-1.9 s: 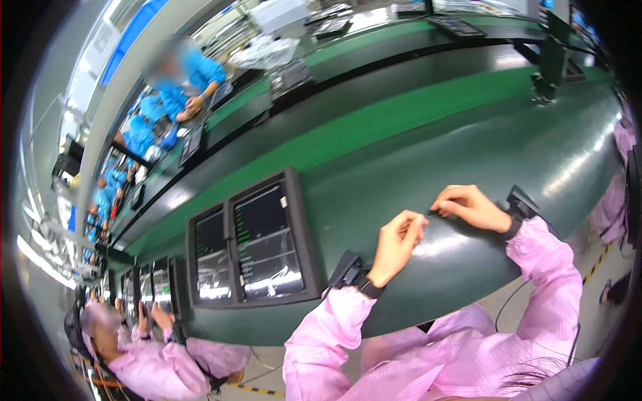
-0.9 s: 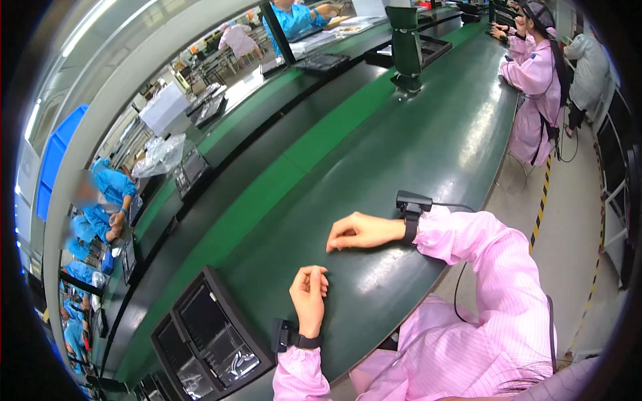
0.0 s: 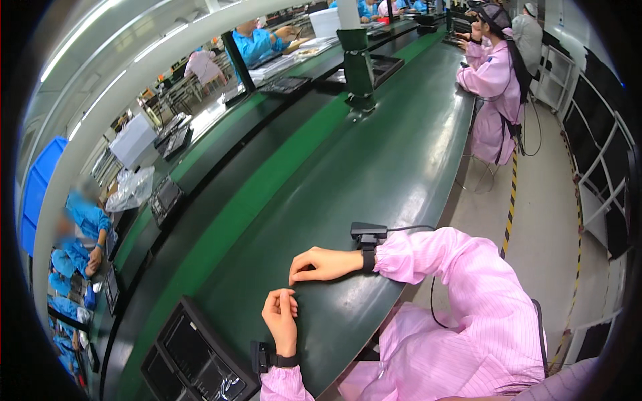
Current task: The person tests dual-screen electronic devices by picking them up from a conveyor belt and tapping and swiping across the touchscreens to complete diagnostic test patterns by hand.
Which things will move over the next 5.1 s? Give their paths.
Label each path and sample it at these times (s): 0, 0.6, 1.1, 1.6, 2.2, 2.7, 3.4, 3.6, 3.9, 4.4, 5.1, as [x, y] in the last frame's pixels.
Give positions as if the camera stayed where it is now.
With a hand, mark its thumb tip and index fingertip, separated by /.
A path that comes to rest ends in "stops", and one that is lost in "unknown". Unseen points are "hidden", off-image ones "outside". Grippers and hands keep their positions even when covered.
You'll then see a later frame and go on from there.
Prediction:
black tray holding two tablet screens: [363, 70] [363, 70] [363, 70] [363, 70] [363, 70] [331, 89] [322, 97] [298, 112] [253, 164] [248, 250] [333, 311]
left hand: [285, 291]/[293, 293] [281, 287]/[290, 290] [285, 286]/[294, 289] [282, 289]/[290, 293] [303, 301]/[310, 300] [319, 304]/[325, 303] [321, 302]/[326, 302] [317, 300]/[322, 300] [305, 298]/[310, 297] [252, 312]/[234, 312] [284, 372]/[253, 360]
right hand: [295, 279]/[293, 280] [290, 246]/[286, 252] [293, 248]/[289, 253] [311, 187]/[308, 188] [321, 143]/[322, 138] [347, 113]/[344, 101] [332, 118]/[334, 109] [301, 139]/[305, 129] [266, 215]/[268, 202] [291, 348]/[284, 328] [367, 265]/[350, 246]

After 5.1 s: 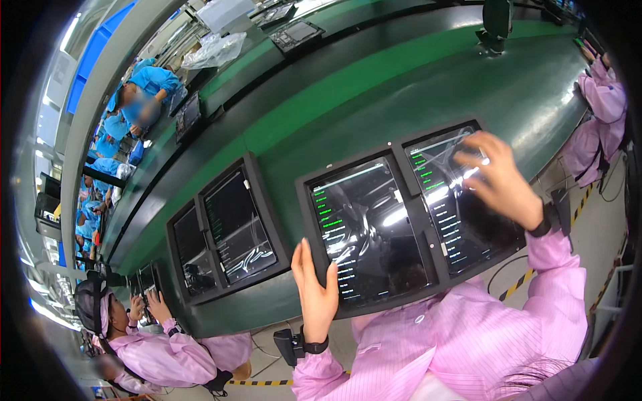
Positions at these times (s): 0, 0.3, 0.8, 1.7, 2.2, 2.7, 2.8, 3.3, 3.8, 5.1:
black tray holding two tablet screens: [416, 216] [414, 212] [405, 203] stops
left hand: [332, 264]/[305, 239] [339, 248]/[309, 223] [344, 253]/[331, 228] [321, 221]/[301, 197] [333, 210]/[318, 187] [371, 186]/[362, 160] [368, 188]/[360, 163] [386, 224]/[380, 195] [393, 286]/[400, 252] [344, 307]/[343, 281]
right hand: [469, 184]/[464, 157] [481, 148]/[486, 118] [483, 170]/[474, 137] [418, 160]/[405, 139] [421, 157]/[414, 138] [457, 143]/[453, 123] [456, 143]/[453, 125] [479, 171]/[472, 154] [508, 231]/[503, 213] [466, 244]/[450, 221]

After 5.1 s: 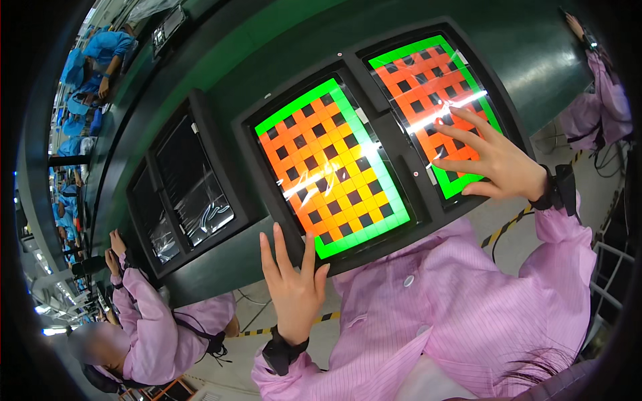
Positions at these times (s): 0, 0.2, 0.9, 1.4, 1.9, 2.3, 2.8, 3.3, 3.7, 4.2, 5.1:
left hand: [318, 263]/[314, 234] [301, 238]/[295, 207] [281, 160]/[262, 134] [312, 160]/[296, 132] [311, 159]/[295, 132] [311, 164]/[294, 138] [364, 131]/[350, 102] [319, 180]/[296, 156] [334, 195]/[305, 164] [385, 197]/[372, 157] [342, 252]/[320, 226]
right hand: [461, 194]/[442, 163] [445, 162]/[425, 136] [402, 85]/[390, 57] [438, 94]/[425, 67] [397, 97]/[385, 72] [430, 120]/[414, 89] [429, 118]/[416, 88] [468, 110]/[464, 81] [434, 150]/[421, 116] [470, 134]/[471, 105] [454, 199]/[444, 169]

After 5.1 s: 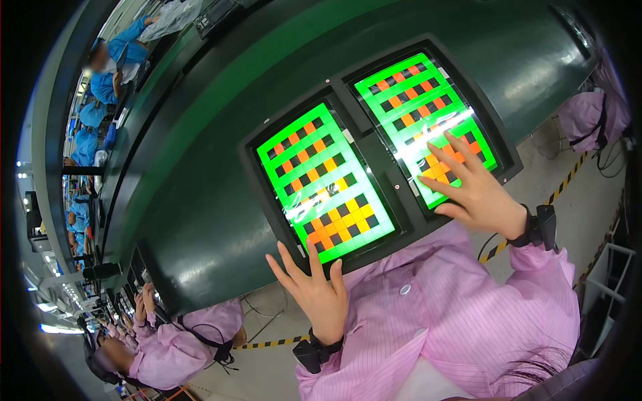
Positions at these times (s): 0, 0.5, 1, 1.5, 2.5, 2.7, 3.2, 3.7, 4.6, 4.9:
left hand: [335, 263]/[313, 238] [331, 223]/[311, 190] [281, 172]/[263, 148] unknown
right hand: [439, 210]/[426, 182] [457, 142]/[454, 114] [420, 114]/[406, 88] [432, 137]/[417, 115] [379, 105]/[368, 88] [425, 79]/[416, 63] [479, 142]/[470, 124] [488, 200]/[477, 177] [391, 123]/[371, 106] [392, 121]/[376, 100]

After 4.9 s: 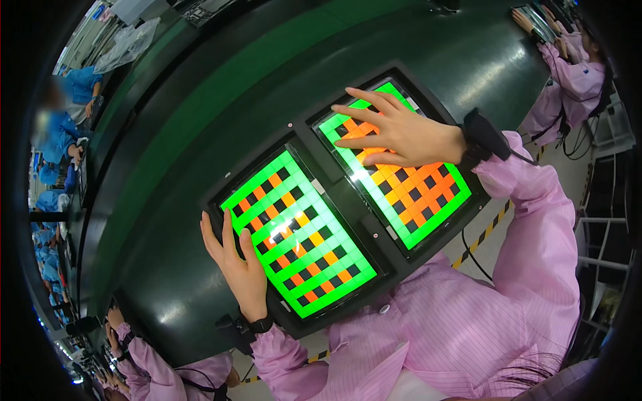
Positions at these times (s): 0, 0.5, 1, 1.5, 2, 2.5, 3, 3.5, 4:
right hand: [364, 160]/[344, 136] [381, 183]/[360, 153] [398, 204]/[388, 172] [417, 210]/[409, 181] [444, 205]/[439, 177] [370, 148]/[354, 121] [424, 220]/[404, 193] [384, 139]/[373, 118] [442, 209]/[425, 184]

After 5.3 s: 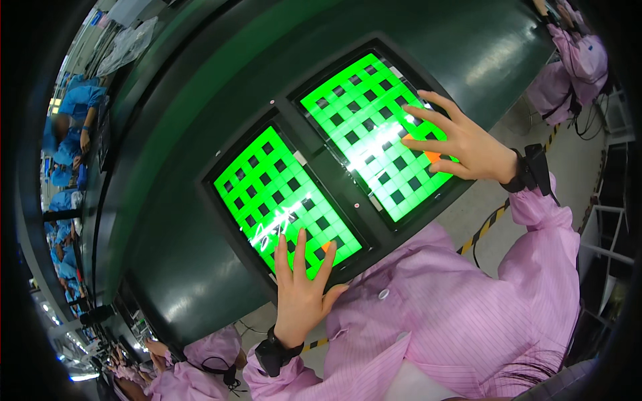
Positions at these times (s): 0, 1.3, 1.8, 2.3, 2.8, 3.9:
left hand: [343, 285]/[335, 248] [263, 258]/[249, 229] [264, 256]/[238, 226] [293, 250]/[251, 204] [229, 237]/[199, 224] [247, 240]/[211, 223]
right hand: [428, 169]/[412, 145] [426, 137]/[409, 114] [422, 130]/[403, 99] [404, 160]/[375, 114] [425, 149]/[406, 126] [421, 133]/[425, 68]

